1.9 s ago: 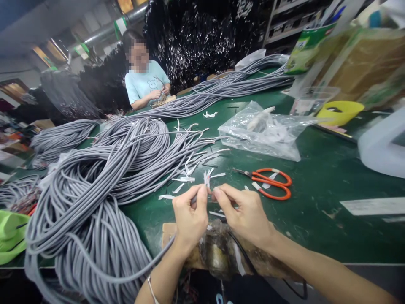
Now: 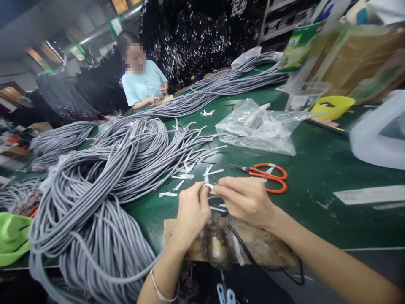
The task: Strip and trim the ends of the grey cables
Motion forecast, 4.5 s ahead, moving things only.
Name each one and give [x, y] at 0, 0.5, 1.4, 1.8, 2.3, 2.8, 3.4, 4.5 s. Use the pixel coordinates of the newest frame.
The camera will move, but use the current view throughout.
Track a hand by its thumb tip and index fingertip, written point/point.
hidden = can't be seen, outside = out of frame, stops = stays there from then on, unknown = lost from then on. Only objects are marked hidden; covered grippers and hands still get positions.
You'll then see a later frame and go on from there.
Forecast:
grey cable: [149, 267] [151, 264] [151, 266] [143, 275] [146, 268] [145, 268] [142, 267] [138, 270]
small dark thread snips: [221, 196] [221, 196] [221, 196] [221, 196] [216, 191] [213, 188] [205, 180] [218, 180]
left hand: [204, 188]/[212, 189] [206, 188]/[212, 181] [204, 189]/[211, 185] [200, 179]/[207, 186] [197, 186]/[207, 182] [192, 181]/[200, 180] [200, 182]/[203, 193] [194, 180]/[202, 183]
right hand: [220, 186]/[213, 193] [212, 178]/[219, 188] [216, 174]/[222, 188] [221, 179]/[220, 175] [212, 193]/[210, 200] [225, 188]/[220, 192] [205, 180]/[207, 183] [199, 183]/[201, 192]

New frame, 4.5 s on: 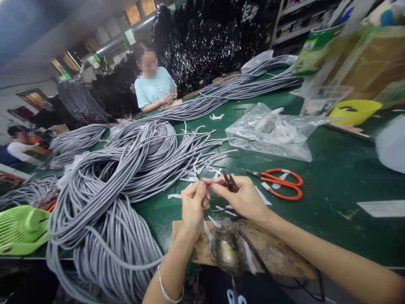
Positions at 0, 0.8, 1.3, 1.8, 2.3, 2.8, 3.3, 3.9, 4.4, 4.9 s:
grey cable: [152, 264] [149, 267] [145, 274] [143, 278] [142, 279] [150, 277] [199, 184] [210, 187] [213, 190] [216, 190]
small dark thread snips: [230, 183] [239, 184] [238, 188] [244, 180] [236, 188] [239, 179] [244, 178] [243, 184] [239, 180] [238, 180]
left hand: [207, 181]/[214, 185] [216, 182]/[213, 189] [207, 180]/[214, 189] [218, 186]/[218, 192] [205, 181]/[204, 189] [224, 191]/[213, 192] [210, 180]/[205, 186] [218, 181]/[214, 192] [222, 188]/[218, 188] [218, 188]/[215, 200]
right hand: [211, 184]/[213, 194] [216, 182]/[217, 188] [214, 189]/[217, 192] [214, 184]/[221, 186] [210, 191]/[219, 196] [216, 181]/[221, 189] [216, 183]/[224, 190] [217, 186]/[216, 191] [220, 180]/[220, 187] [221, 178]/[226, 188]

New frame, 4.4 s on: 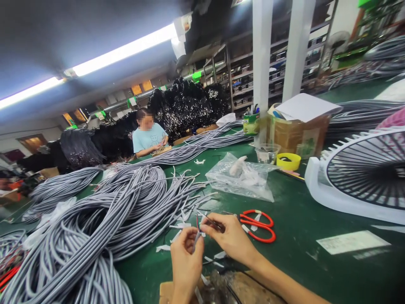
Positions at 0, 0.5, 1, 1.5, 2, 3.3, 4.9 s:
grey cable: [197, 236] [200, 236] [197, 243] outside [195, 226] outside hidden
orange-handled scissors: [254, 223] [254, 223] [254, 223] [254, 223] [254, 223] [225, 230] [237, 225]
small dark thread snips: [215, 225] [215, 225] [216, 227] [224, 216] [232, 234] hidden [234, 237]
left hand: [204, 234]/[201, 234] [201, 235]/[201, 249] [185, 233]/[189, 239] [204, 237]/[198, 217] [203, 221]/[194, 214] [203, 233]/[199, 227] unknown
right hand: [201, 225]/[203, 233] [202, 223]/[208, 234] [203, 221]/[210, 232] [202, 219]/[206, 223] [231, 232]/[227, 227] [210, 230]/[221, 233] [229, 228]/[229, 231]

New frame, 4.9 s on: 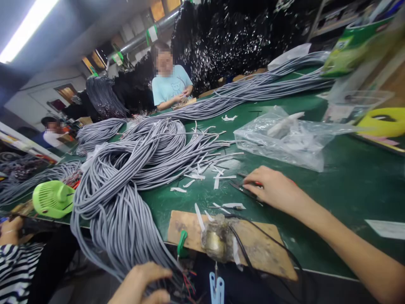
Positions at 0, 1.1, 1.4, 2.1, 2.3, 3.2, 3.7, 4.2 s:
grey cable: hidden [154, 188] [155, 194] [157, 195] [158, 195] stops
orange-handled scissors: [254, 183] [273, 186] stops
right hand: [245, 184]/[244, 186] [238, 183]/[226, 178] [216, 172]/[216, 179] [213, 177]/[212, 184] [207, 185]/[213, 201] [210, 185]/[217, 202] [212, 181]/[216, 198] [214, 182]/[217, 198]

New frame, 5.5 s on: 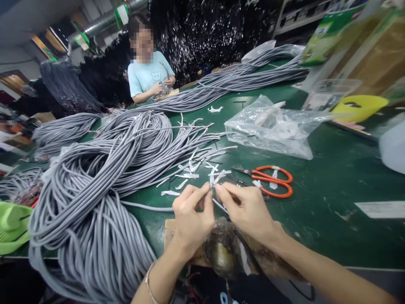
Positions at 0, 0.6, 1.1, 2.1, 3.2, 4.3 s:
right hand: [218, 187]/[226, 208] [213, 197]/[223, 217] [219, 188]/[229, 207] [218, 192]/[227, 212] [221, 185]/[226, 200] [214, 185]/[220, 203]

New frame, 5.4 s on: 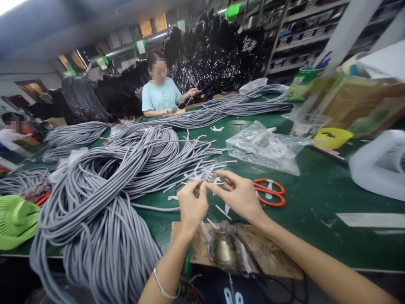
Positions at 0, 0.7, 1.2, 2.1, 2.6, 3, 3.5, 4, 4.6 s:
grey cable: [157, 209] [160, 206] [161, 204] [161, 204] [160, 204] [172, 202] [170, 203] [162, 206] [162, 203]
left hand: [203, 183]/[208, 182] [202, 181]/[209, 189] [212, 189]/[219, 200] [219, 192]/[219, 193] [208, 181]/[212, 189] [220, 190]/[208, 185] [225, 191]/[212, 182] [210, 181]/[214, 191] [211, 188]/[216, 184]
right hand: [210, 182]/[213, 182] [220, 183]/[216, 193] [220, 181]/[219, 194] [224, 178]/[218, 186] [222, 176]/[224, 183] [222, 182]/[217, 173] [219, 187]/[218, 178] [225, 178]/[217, 184] [221, 187]/[220, 200]

